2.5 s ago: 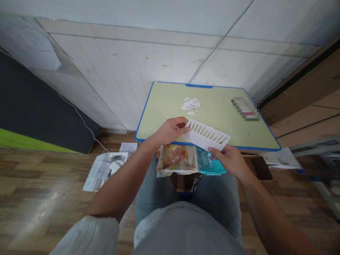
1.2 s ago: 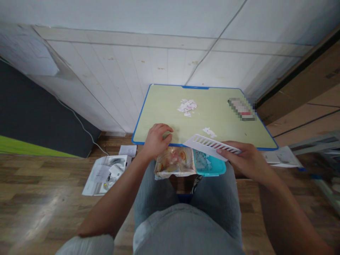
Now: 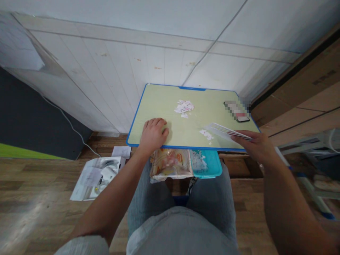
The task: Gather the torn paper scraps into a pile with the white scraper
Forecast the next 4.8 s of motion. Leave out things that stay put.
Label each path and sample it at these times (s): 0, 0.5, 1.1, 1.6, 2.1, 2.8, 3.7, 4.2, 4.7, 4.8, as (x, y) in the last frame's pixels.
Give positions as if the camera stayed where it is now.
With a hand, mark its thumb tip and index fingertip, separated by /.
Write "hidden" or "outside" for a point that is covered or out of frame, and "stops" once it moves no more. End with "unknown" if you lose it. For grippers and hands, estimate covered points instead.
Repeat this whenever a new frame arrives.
white slotted scraper: (225, 132) (232, 146) (235, 145) (224, 142) (236, 145) (234, 142) (235, 134) (235, 129) (207, 99) (199, 97)
small pile of torn paper scraps: (206, 135) (206, 148) (201, 147) (203, 147) (198, 161) stops
right hand: (231, 136)/(230, 135) (237, 148)/(233, 149) (242, 146)/(239, 147) (227, 143)/(225, 143) (243, 147)/(239, 145) (243, 142)/(241, 142) unknown

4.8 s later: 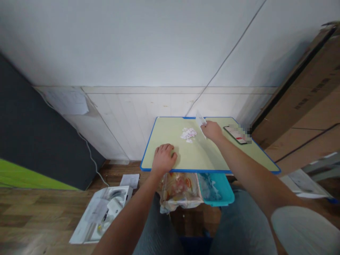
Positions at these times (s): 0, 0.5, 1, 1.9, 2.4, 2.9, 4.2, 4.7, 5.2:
white slotted scraper: (201, 123) (189, 122) (193, 130) (204, 118) (205, 121) (213, 124) (210, 129) (211, 129) (209, 132)
left hand: (173, 153)/(174, 150) (173, 153)/(174, 150) (167, 150)/(170, 150) (178, 126)/(179, 126) (186, 117)/(189, 125) (192, 124)/(190, 129) (183, 128)/(182, 129) stops
right hand: (199, 126)/(202, 124) (184, 132)/(188, 129) (188, 133)/(192, 133) (210, 125)/(210, 124) (208, 127)/(208, 127) (205, 132)/(207, 141) (203, 140)/(208, 147) (205, 139)/(210, 147) (204, 144)/(208, 150)

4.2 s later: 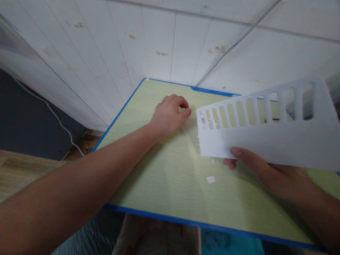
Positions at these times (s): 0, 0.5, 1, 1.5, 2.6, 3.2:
white slotted scraper: (258, 127) (261, 128) (256, 137) (259, 129) (249, 142) (240, 157)
right hand: (231, 148)/(234, 165) (236, 149)/(241, 167) (232, 162)/(239, 178) (231, 151)/(236, 167) (228, 170)/(238, 187) (233, 188)/(239, 200)

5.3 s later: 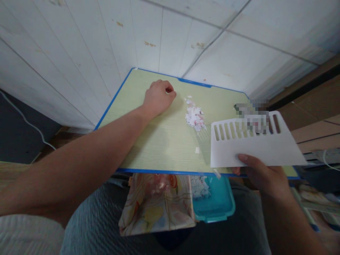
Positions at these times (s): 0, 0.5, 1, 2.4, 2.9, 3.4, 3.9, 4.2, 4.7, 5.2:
white slotted scraper: hidden (251, 145) (240, 138) (245, 140) (232, 145) (241, 147) (249, 110) (218, 99) (216, 94) (222, 83)
large pile of torn paper scraps: (195, 117) (195, 117) (195, 117) (195, 117) (195, 117) (195, 117) (195, 117) (189, 116) stops
left hand: (171, 94)/(173, 94) (171, 94)/(173, 93) (172, 94)/(174, 93) (173, 94)/(175, 94) (173, 94)/(174, 93) (172, 93)/(174, 93) (171, 92)/(172, 92) (169, 90)/(170, 91) (158, 85)/(160, 85) (157, 87)/(159, 88)

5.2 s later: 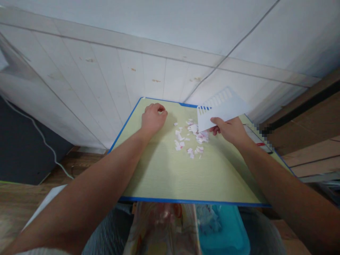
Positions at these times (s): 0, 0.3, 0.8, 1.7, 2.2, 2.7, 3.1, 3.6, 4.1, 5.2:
white slotted scraper: (220, 109) (217, 117) (219, 116) (230, 125) (235, 122) (234, 121) (241, 117) (230, 130) (234, 115) (224, 130)
left hand: (163, 113)/(165, 113) (162, 115)/(163, 116) (166, 115)/(167, 115) (168, 112)/(168, 110) (170, 115)/(170, 112) stops
right hand: (210, 122)/(211, 129) (211, 125)/(212, 132) (214, 124)/(216, 132) (225, 129)/(230, 134) (225, 130)/(231, 139) (222, 131)/(230, 144) (227, 128)/(232, 139) (222, 138)/(230, 148) (219, 123)/(222, 131) (208, 147)/(216, 161)

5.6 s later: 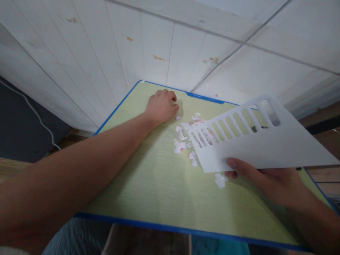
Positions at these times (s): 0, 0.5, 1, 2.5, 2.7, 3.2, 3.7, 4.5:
white slotted scraper: (250, 138) (246, 135) (249, 141) (250, 131) (249, 129) (248, 132) (263, 124) (253, 132)
right hand: (224, 158)/(231, 174) (220, 156)/(225, 172) (233, 156)/(243, 170) (225, 150)/(233, 169) (225, 147)/(232, 167) (225, 153)/(231, 170) (232, 145)/(238, 164) (228, 151)/(238, 170)

